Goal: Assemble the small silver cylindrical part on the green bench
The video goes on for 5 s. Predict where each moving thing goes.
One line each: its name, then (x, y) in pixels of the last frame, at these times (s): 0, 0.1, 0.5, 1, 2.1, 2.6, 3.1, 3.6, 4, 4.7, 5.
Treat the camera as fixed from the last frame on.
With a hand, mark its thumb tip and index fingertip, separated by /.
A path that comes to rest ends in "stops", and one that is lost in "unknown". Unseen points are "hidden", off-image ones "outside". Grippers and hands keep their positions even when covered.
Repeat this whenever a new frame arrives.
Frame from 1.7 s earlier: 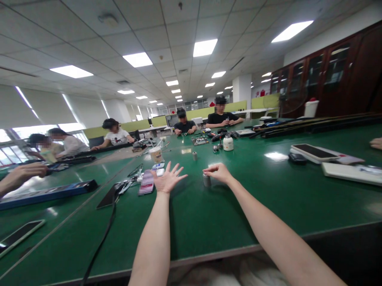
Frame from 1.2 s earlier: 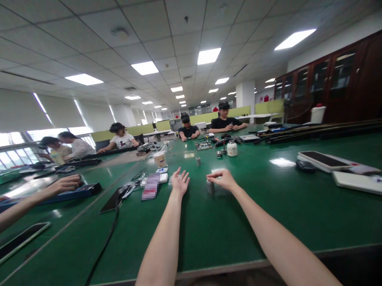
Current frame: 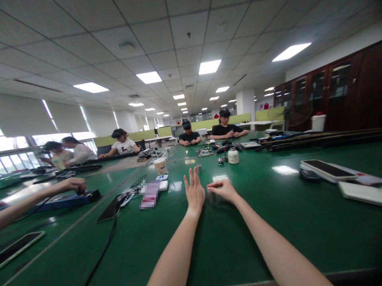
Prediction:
left hand: (199, 186)/(199, 170) (200, 186)/(200, 170) (202, 187)/(198, 170) (184, 179)/(186, 182) (187, 179)/(188, 188) (191, 180)/(191, 188) (194, 182)/(191, 190) (192, 181)/(190, 189) (192, 180)/(190, 189) (195, 185)/(188, 191) (195, 186)/(188, 192)
right hand: (207, 189)/(206, 187) (207, 189)/(206, 186) (209, 195)/(206, 186) (204, 202)/(201, 189) (214, 183)/(214, 182) (216, 186)/(216, 186) (204, 186)/(202, 187) (204, 188)/(203, 189) (204, 189)/(202, 189) (217, 190)/(218, 190) (215, 183)/(214, 183)

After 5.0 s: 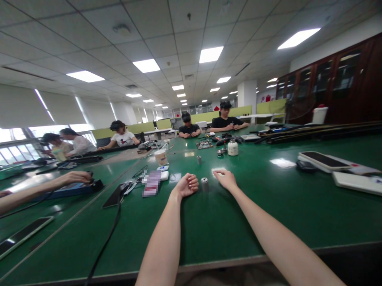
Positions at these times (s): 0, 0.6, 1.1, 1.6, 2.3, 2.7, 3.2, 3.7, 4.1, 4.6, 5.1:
right hand: (214, 173)/(213, 173) (204, 177)/(203, 178) (203, 179)/(202, 179) (208, 171)/(206, 171) (212, 177)/(212, 177) (205, 176)/(202, 175) (205, 178)/(202, 176) (205, 179)/(203, 179) (205, 175)/(204, 176) (212, 182)/(212, 181) (204, 175)/(203, 175)

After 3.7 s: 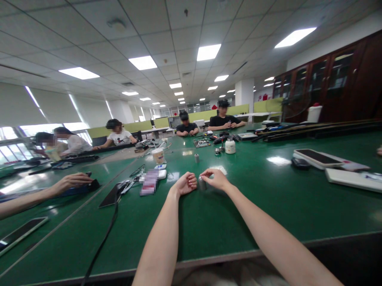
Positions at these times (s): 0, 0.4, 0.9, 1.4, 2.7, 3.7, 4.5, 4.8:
left hand: (195, 174)/(188, 179) (195, 174)/(189, 179) (195, 174)/(189, 179) (195, 174)/(189, 179) (201, 176)/(201, 173) (199, 173)/(199, 172) (196, 179)/(196, 178) (199, 176)/(199, 175)
right hand: (203, 177)/(200, 177) (202, 173)/(201, 174) (209, 180)/(209, 179) (202, 173)/(200, 174) (225, 162)/(226, 173) (225, 159)/(227, 172) (225, 159)/(227, 172) (227, 165)/(225, 170)

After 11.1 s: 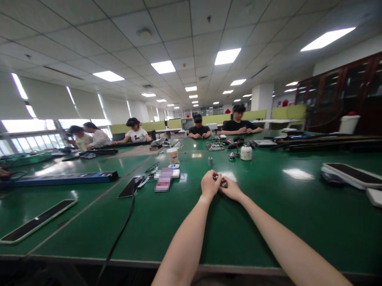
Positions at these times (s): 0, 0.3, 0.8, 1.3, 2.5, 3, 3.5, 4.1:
left hand: (220, 174)/(218, 177) (220, 175)/(218, 177) (219, 175)/(220, 176) (219, 175)/(217, 178) (211, 176)/(210, 176) (219, 173)/(219, 173) stops

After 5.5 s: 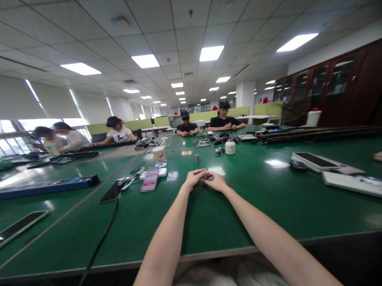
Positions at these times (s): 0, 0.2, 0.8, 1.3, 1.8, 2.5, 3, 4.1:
left hand: (208, 172)/(207, 170) (206, 170)/(205, 168) (198, 177)/(197, 176) (199, 168)/(199, 168) (205, 169)/(205, 170) (205, 169)/(204, 171) (205, 170)/(198, 168) (199, 177)/(196, 173)

